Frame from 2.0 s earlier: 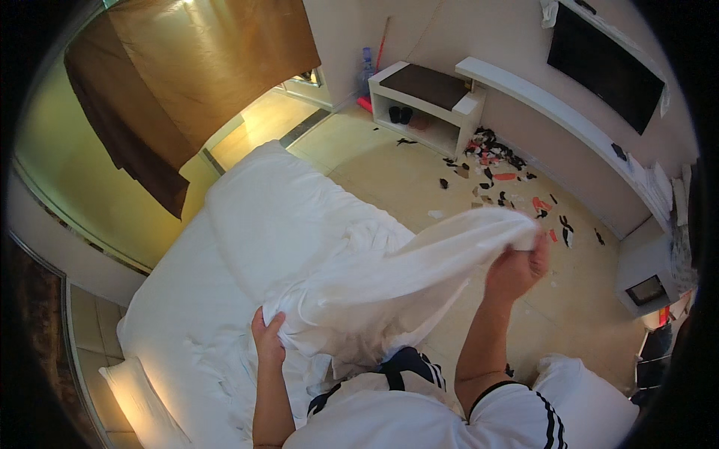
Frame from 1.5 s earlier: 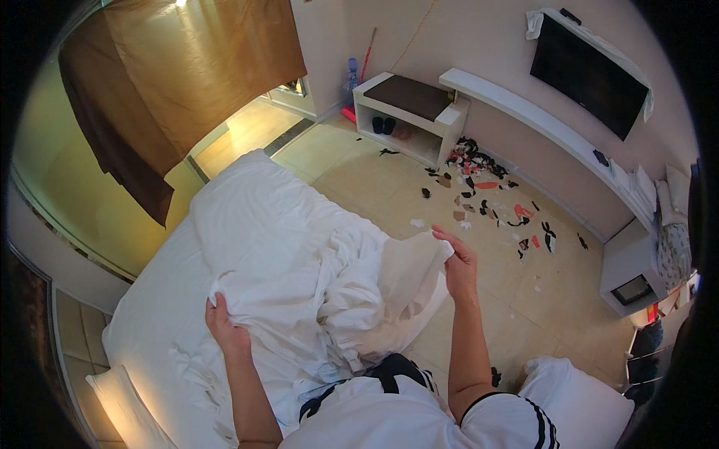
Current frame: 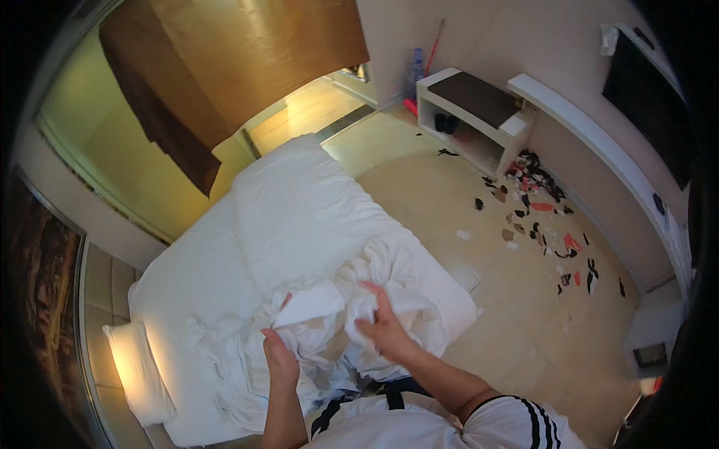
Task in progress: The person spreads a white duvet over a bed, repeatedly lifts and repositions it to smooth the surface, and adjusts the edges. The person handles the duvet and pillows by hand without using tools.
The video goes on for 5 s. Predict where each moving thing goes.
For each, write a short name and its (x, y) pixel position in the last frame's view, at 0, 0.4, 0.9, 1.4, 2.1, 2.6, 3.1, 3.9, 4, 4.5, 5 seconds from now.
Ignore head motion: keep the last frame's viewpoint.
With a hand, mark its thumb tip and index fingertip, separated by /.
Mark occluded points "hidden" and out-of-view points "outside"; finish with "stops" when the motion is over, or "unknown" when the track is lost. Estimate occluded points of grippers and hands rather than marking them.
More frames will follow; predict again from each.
white duvet cover: (317, 331) (307, 337) (329, 373) (368, 374) (344, 328) (343, 340) (377, 294) (392, 281) (388, 285) (439, 283) (430, 313)
left hand: (256, 321)/(280, 304) (339, 382)/(336, 383) (391, 415)/(375, 404) (491, 448)/(484, 430) (530, 428)/(517, 430) (464, 412)/(452, 406) (417, 407)/(403, 403) (512, 376)/(491, 394) (506, 368)/(488, 386) (552, 350)/(541, 342) (577, 351)/(571, 354)
right hand: (357, 315)/(359, 292) (347, 325)/(348, 332) (394, 402)/(399, 408) (396, 303)/(388, 281) (325, 281)/(317, 289) (427, 306)/(423, 310) (433, 153)/(414, 155) (377, 236)/(366, 237) (393, 239)/(384, 240) (479, 160)/(473, 160) (485, 218)/(479, 219)

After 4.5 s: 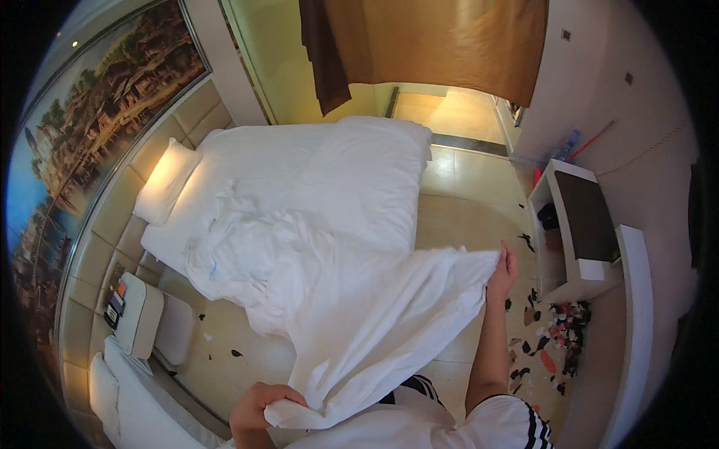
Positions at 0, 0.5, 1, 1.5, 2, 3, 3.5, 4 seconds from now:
white duvet cover: (326, 292) (330, 316) (336, 299) (319, 311) (319, 318) (345, 302) (394, 285) (406, 289)
left hand: (295, 417)/(301, 403) outside (362, 435)/(357, 433) (396, 446)/(390, 436) outside (422, 443)/(413, 432) (446, 420)/(437, 413) (514, 333)/(506, 319)
right hand: (502, 259)/(499, 254) (481, 316)/(476, 311) (441, 314)/(441, 319) (398, 325)/(403, 331) (414, 307)/(417, 313) (470, 266)/(464, 266) (513, 213)/(507, 205) (521, 328)/(518, 332)

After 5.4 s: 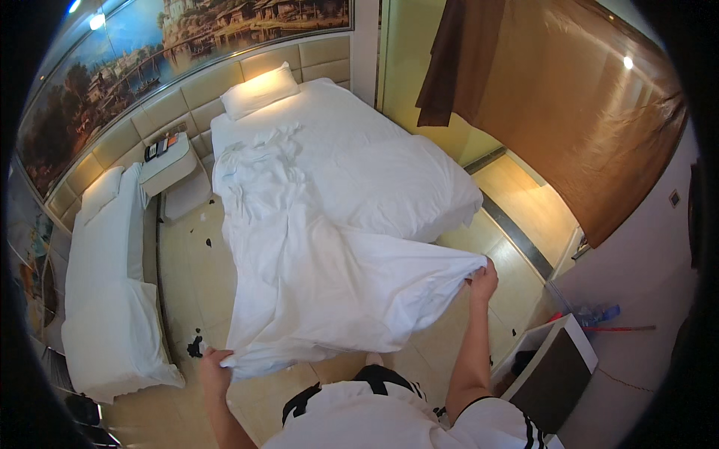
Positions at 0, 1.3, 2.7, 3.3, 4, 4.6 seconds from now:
white duvet cover: (309, 264) (311, 247) (315, 263) (280, 229) (294, 208) (322, 136)
left hand: (230, 363)/(232, 352) (337, 365)/(350, 357) (295, 373)/(307, 363) (318, 363)/(295, 334) (401, 328)/(401, 314) (360, 177)/(359, 157)
right hand: (480, 267)/(483, 256) (419, 258)/(411, 256) (459, 263)/(471, 251) (316, 347)/(303, 322) (363, 304)/(360, 305) (354, 127)/(351, 129)

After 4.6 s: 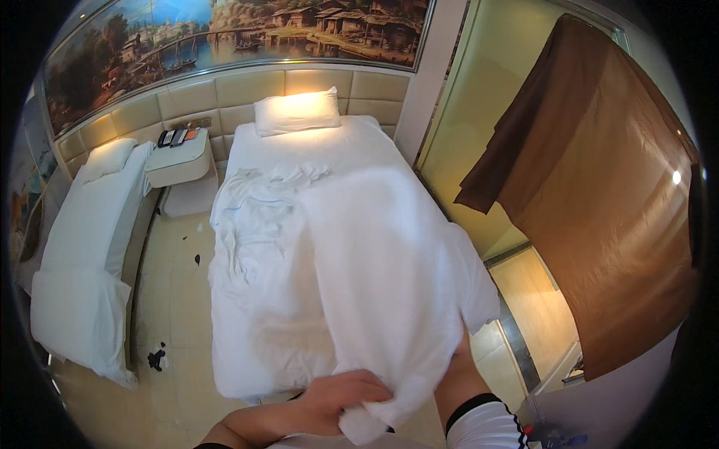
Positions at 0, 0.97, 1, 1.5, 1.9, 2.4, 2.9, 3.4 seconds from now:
white duvet cover: (343, 264) (350, 246) (362, 249) (369, 260) (347, 265) (335, 264) (333, 257) (351, 270)
left hand: (375, 419)/(384, 397) (340, 342)/(347, 336) (331, 340)/(339, 335) (348, 363)/(356, 361) (334, 381)/(338, 379) (337, 390)/(345, 381) (334, 369)/(337, 364) (314, 377)/(311, 373)
right hand: (390, 232)/(385, 230) (426, 308)/(422, 305) (441, 297)/(438, 295) (420, 327)/(418, 325) (375, 373)/(376, 372) (375, 344)/(375, 350) (395, 339)/(391, 336) (382, 383)/(382, 379)

